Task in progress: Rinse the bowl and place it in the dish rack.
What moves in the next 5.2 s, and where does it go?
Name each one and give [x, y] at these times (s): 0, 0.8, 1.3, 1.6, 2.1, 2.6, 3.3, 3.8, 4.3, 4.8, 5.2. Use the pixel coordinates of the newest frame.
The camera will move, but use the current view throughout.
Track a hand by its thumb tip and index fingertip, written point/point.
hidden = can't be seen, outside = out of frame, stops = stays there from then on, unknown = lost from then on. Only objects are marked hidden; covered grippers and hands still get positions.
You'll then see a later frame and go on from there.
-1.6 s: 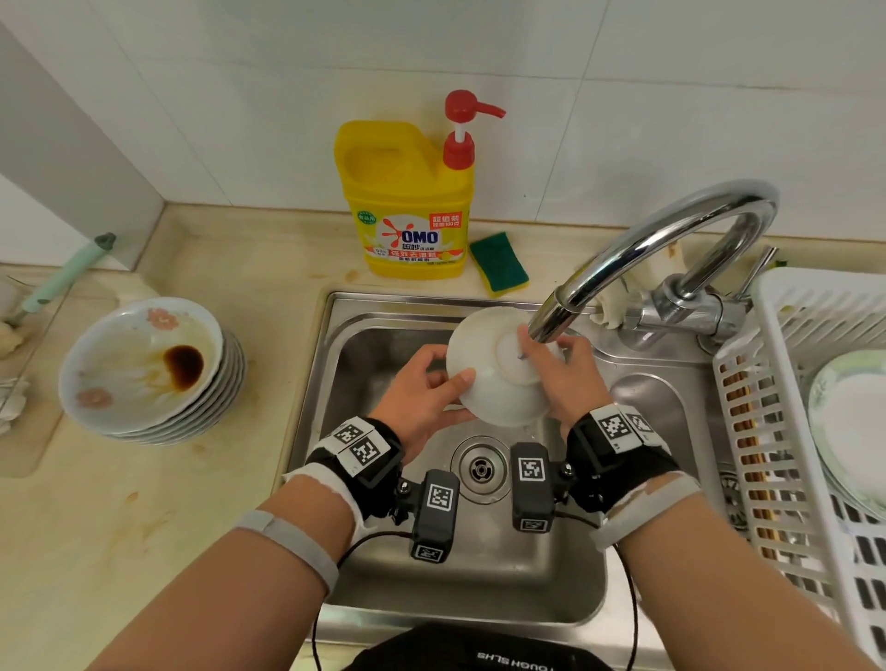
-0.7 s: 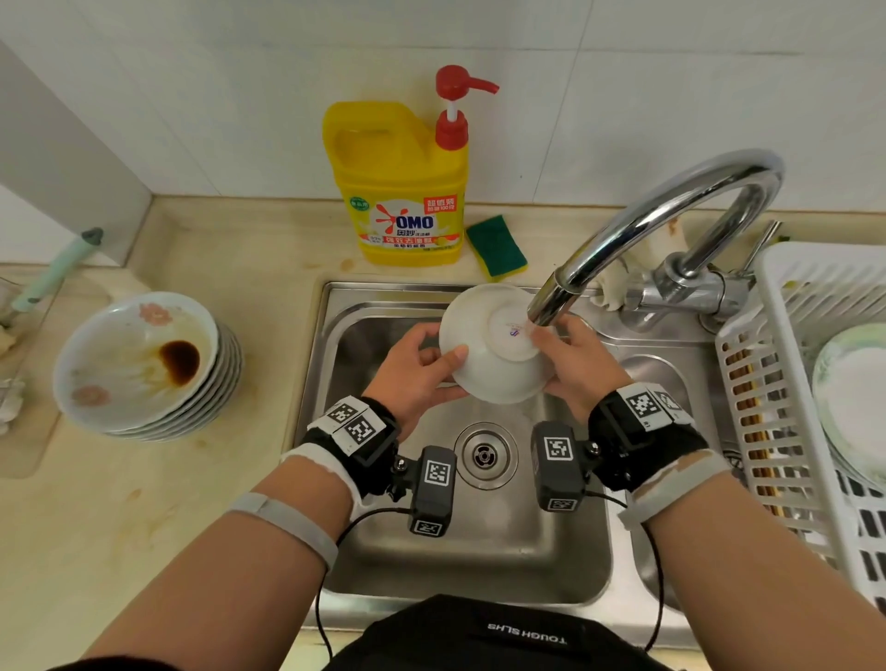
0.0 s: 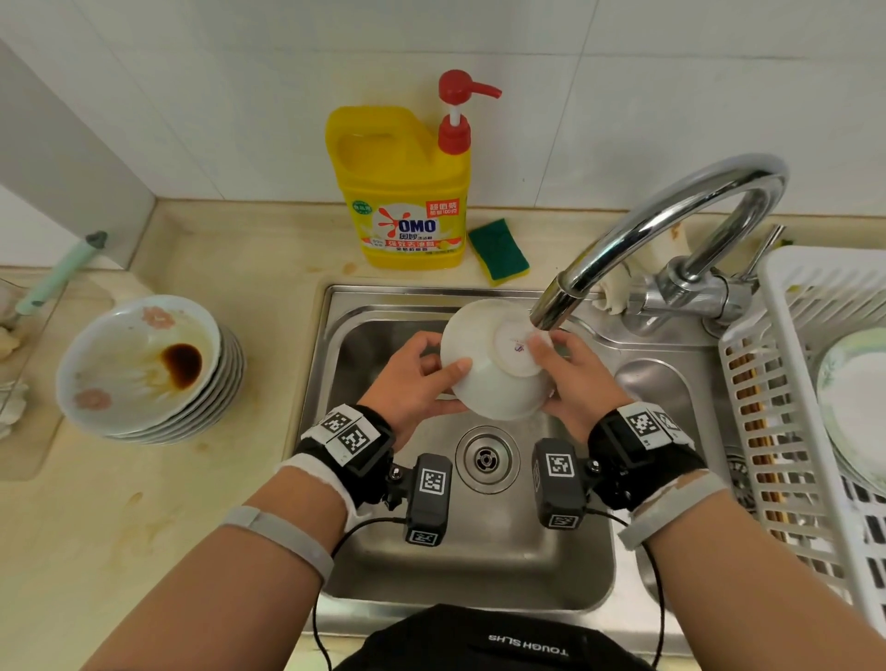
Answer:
white bowl with pink flowers: [498, 358] [496, 366] [482, 388] [481, 385] [478, 375] [480, 374] [481, 382] [481, 372] [474, 370] [482, 355] [503, 355]
left hand: [466, 362]/[457, 348] [457, 352]/[458, 337] [469, 346]/[476, 345] [470, 354]/[476, 353] [456, 354]/[463, 345] [469, 353]/[473, 343] [472, 361]/[478, 356] [468, 358]/[474, 344] [458, 348]/[462, 335] [452, 344]/[452, 339] [461, 327]/[483, 350]
right hand: [526, 334]/[534, 336] [514, 324]/[529, 321] [497, 317]/[493, 341] [511, 316]/[502, 337] [522, 320]/[500, 352] [519, 318]/[508, 343] [520, 319]/[497, 357] [524, 326]/[505, 354] [517, 321]/[510, 339] [544, 327]/[535, 348] [535, 317]/[522, 322]

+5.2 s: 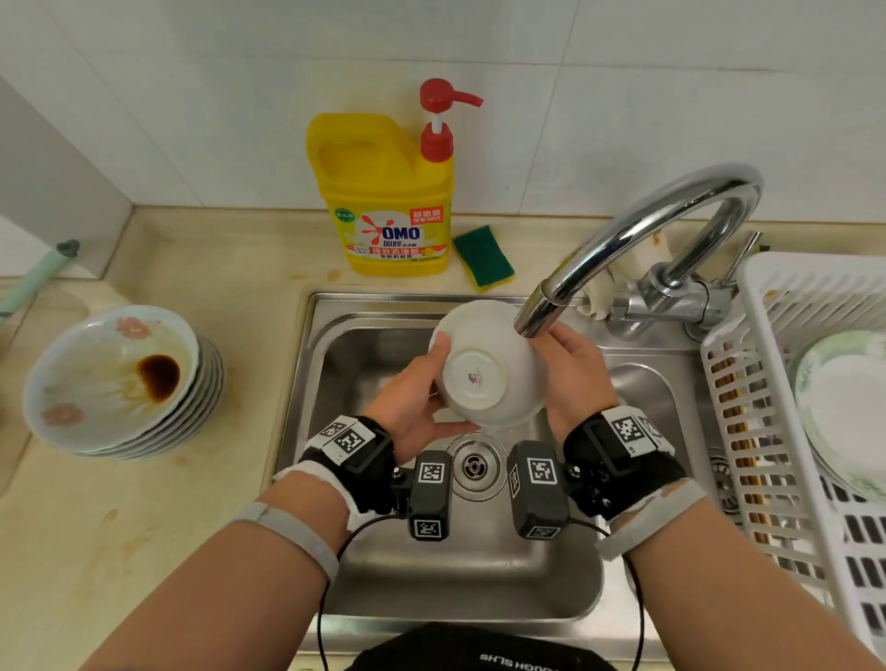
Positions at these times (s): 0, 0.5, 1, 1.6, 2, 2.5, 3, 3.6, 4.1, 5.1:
white bowl with pink flowers: [489, 362] [527, 353] [497, 358] [474, 370] [481, 367] [481, 389] [469, 375] [469, 360] [465, 343] [460, 348]
left hand: [445, 334]/[468, 357] [482, 341]/[488, 345] [484, 363]/[461, 345] [443, 353]/[441, 372] [438, 335]/[449, 357] [439, 372]/[451, 365] [436, 402]/[430, 356] [433, 364]/[427, 342] [424, 377]/[436, 372] [432, 389]/[442, 382]
right hand: [520, 324]/[507, 329] [584, 335]/[564, 333] [496, 356]/[536, 337] [487, 327]/[515, 340] [526, 338]/[515, 344] [522, 351]/[505, 340] [506, 389]/[498, 342] [484, 376]/[487, 381] [466, 360]/[476, 389] [462, 373]/[466, 402]

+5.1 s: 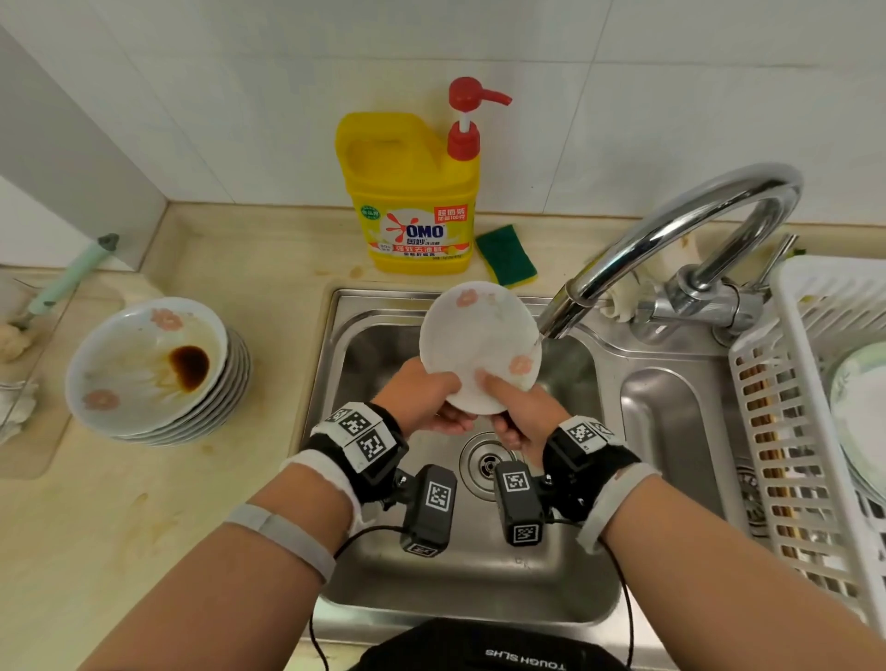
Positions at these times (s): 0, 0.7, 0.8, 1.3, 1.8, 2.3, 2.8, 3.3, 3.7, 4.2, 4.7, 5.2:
white bowl with pink flowers: [480, 347] [482, 354] [483, 349] [478, 369] [491, 369] [496, 379] [440, 365] [435, 341] [492, 338] [498, 386] [532, 425] outside
left hand: [452, 387]/[462, 381] [444, 378]/[445, 390] [468, 389]/[468, 401] [442, 409]/[450, 399] [464, 394]/[458, 372] [463, 406]/[466, 357] [373, 376]/[396, 330] [357, 374]/[374, 309] [388, 366]/[424, 293] [393, 423]/[441, 351] [447, 438]/[482, 383] outside
right hand: [482, 372]/[485, 401] [499, 355]/[498, 395] [492, 367]/[485, 396] [491, 358]/[503, 394] [516, 385]/[520, 410] [554, 387]/[543, 400] [485, 368]/[478, 375] [497, 355]/[491, 351] [577, 357]/[565, 335] [566, 411]/[554, 394] [617, 432]/[604, 415] outside

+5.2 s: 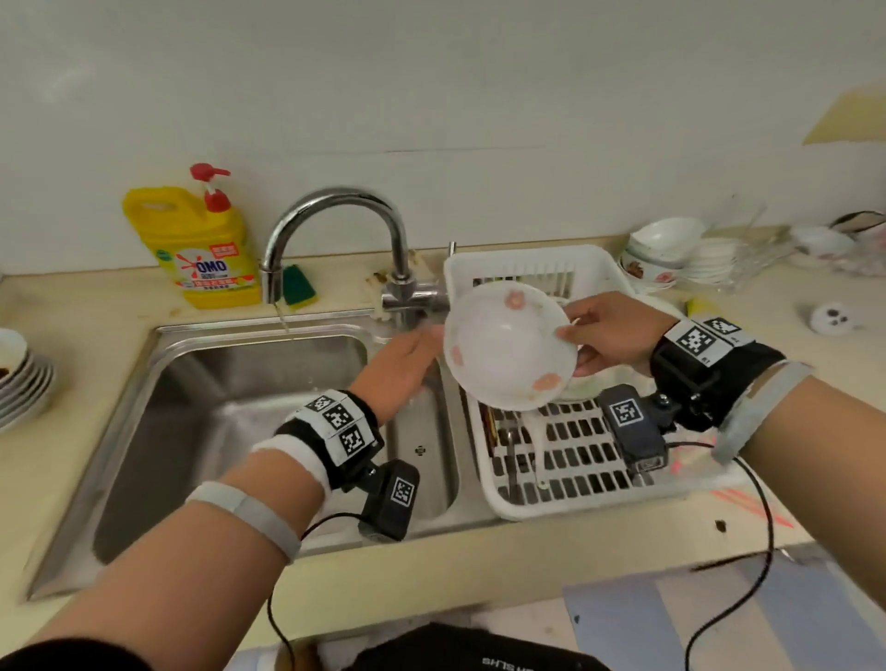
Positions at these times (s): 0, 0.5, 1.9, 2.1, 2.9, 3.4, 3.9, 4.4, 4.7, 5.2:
white bowl with pink flowers: [509, 346] [573, 429] [581, 441] stops
white bowl with pink flowers: [8, 354] [8, 354] [8, 354] [8, 354] [8, 354] [8, 354] [8, 354] outside outside [127, 338]
left hand: [449, 332]/[462, 336] [482, 408]/[480, 352] [481, 407]/[468, 351] [481, 408]/[466, 352] [478, 409]/[467, 358] [255, 403]/[264, 394] outside outside outside [16, 356]/outside
right hand: [561, 335]/[547, 331] [622, 415]/[617, 410] [606, 375]/[598, 378] [599, 373]/[593, 384] [624, 339]/[617, 378] [335, 372]/[337, 375] [42, 398]/[54, 377] outside/[15, 370] outside/[1, 343] [148, 329]/[156, 321]

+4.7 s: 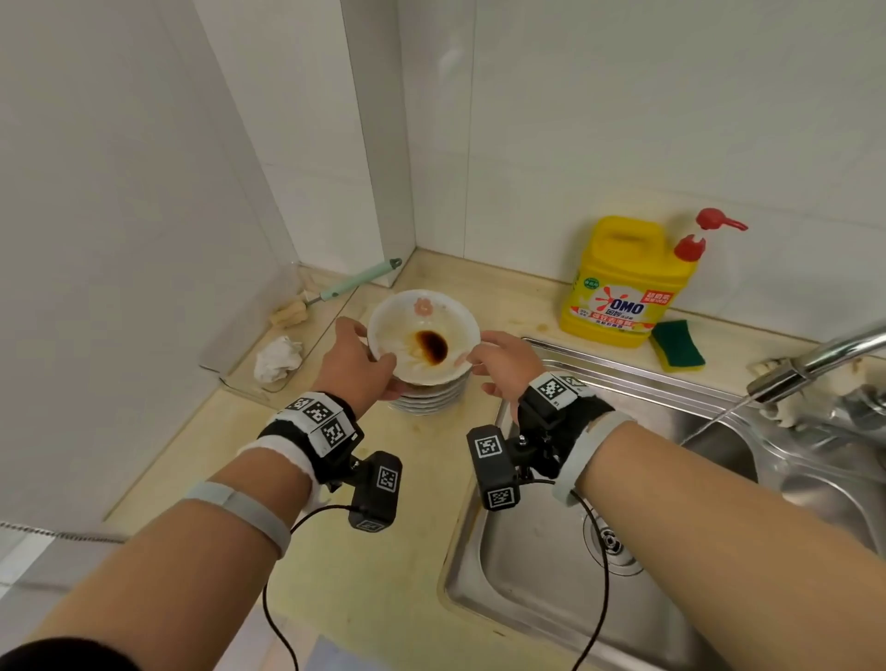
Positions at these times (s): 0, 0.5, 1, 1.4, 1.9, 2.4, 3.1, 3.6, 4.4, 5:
white bowl with pink flowers: [424, 336] [580, 377] [663, 420] [671, 421] [653, 403] [658, 401] [664, 406] [671, 406] [661, 392] [664, 394]
left hand: [388, 357]/[372, 336] [535, 385]/[522, 352] [630, 440]/[626, 432] [628, 414]/[619, 424] [614, 394]/[610, 401] [621, 392]/[616, 403] [628, 390]/[626, 406] [632, 389]/[627, 413] [669, 427]/[657, 427] [661, 427]/[657, 418]
right hand: [469, 358]/[468, 340] [633, 391]/[624, 376] [742, 466]/[729, 465] [777, 500]/[765, 506] [760, 477]/[749, 479] [715, 402]/[706, 430] [718, 392]/[718, 422] [718, 392]/[710, 412] [681, 433]/[681, 407] [675, 434]/[674, 433]

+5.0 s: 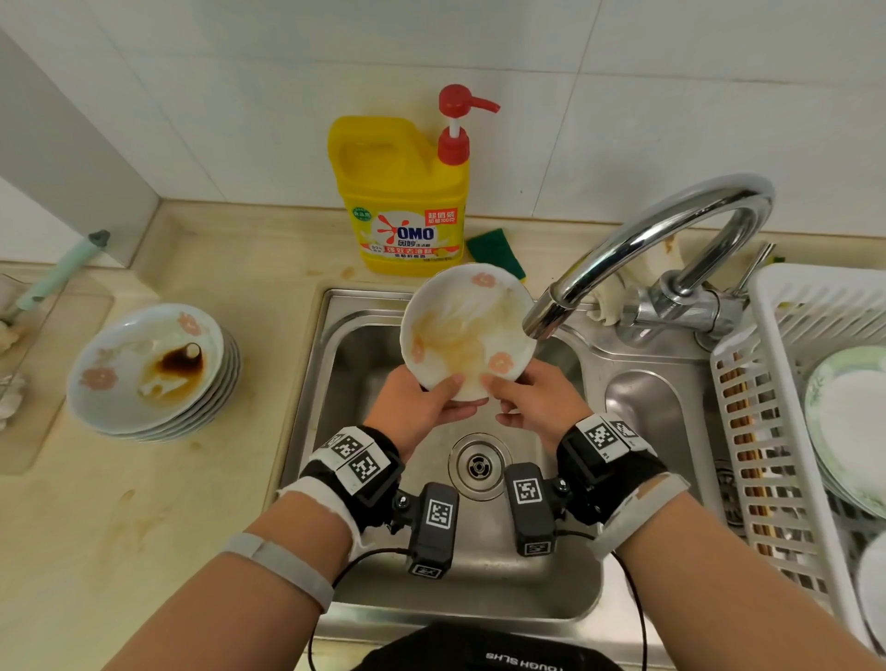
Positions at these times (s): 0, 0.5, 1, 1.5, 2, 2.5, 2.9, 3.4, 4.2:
white bowl with pink flowers: [468, 332] [467, 350] [465, 350] [466, 355] [465, 337] [471, 347] stops
left hand: [459, 376]/[463, 362] [434, 384]/[437, 351] [422, 369]/[428, 343] [420, 360]/[423, 337] [457, 370]/[454, 360] [444, 373]/[445, 352] [434, 369]/[437, 348] [426, 362]/[429, 349] [444, 381]/[440, 337]
right hand: [483, 376]/[484, 373] [512, 325]/[520, 372] [502, 368]/[501, 353] [508, 327]/[521, 377] [477, 375]/[478, 365] [508, 318]/[512, 369] [491, 371]/[494, 373] [508, 335]/[511, 376] [492, 366]/[495, 374]

